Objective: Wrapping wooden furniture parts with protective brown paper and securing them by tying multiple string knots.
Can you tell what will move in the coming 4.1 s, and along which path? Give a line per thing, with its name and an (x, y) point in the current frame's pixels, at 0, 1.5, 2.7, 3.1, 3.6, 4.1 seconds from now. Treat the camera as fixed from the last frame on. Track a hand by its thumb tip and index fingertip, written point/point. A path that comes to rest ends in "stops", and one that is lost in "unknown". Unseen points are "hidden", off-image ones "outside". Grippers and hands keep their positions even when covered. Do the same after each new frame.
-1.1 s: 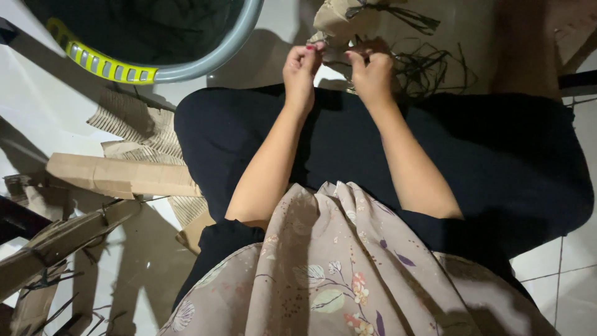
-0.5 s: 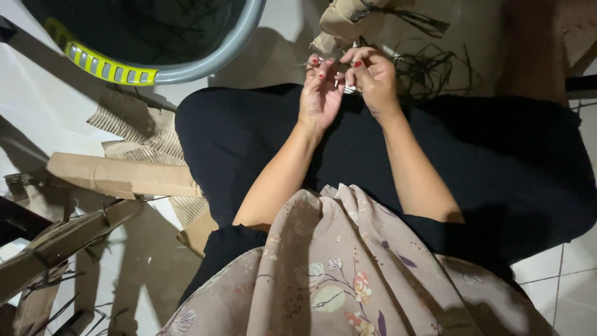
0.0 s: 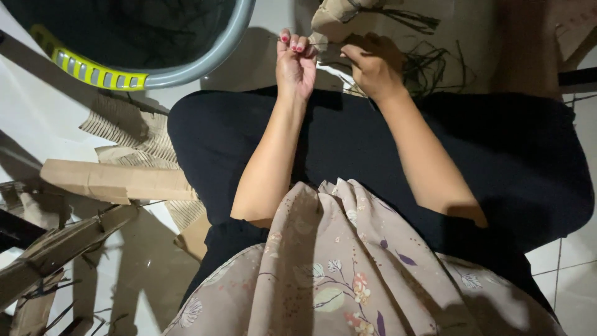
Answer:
thin black string: (328, 44) (340, 47) (327, 41) (323, 40) (329, 49) (327, 48)
left hand: (307, 52)/(286, 40) (329, 42)/(332, 45) (324, 40)/(320, 30) (326, 52)/(312, 34) (328, 52)/(305, 34) (318, 44)/(304, 50)
right hand: (354, 49)/(344, 54) (346, 61)/(341, 58) (346, 52)/(333, 46) (339, 48)/(335, 45) (337, 52)/(331, 49) (335, 52)/(333, 50)

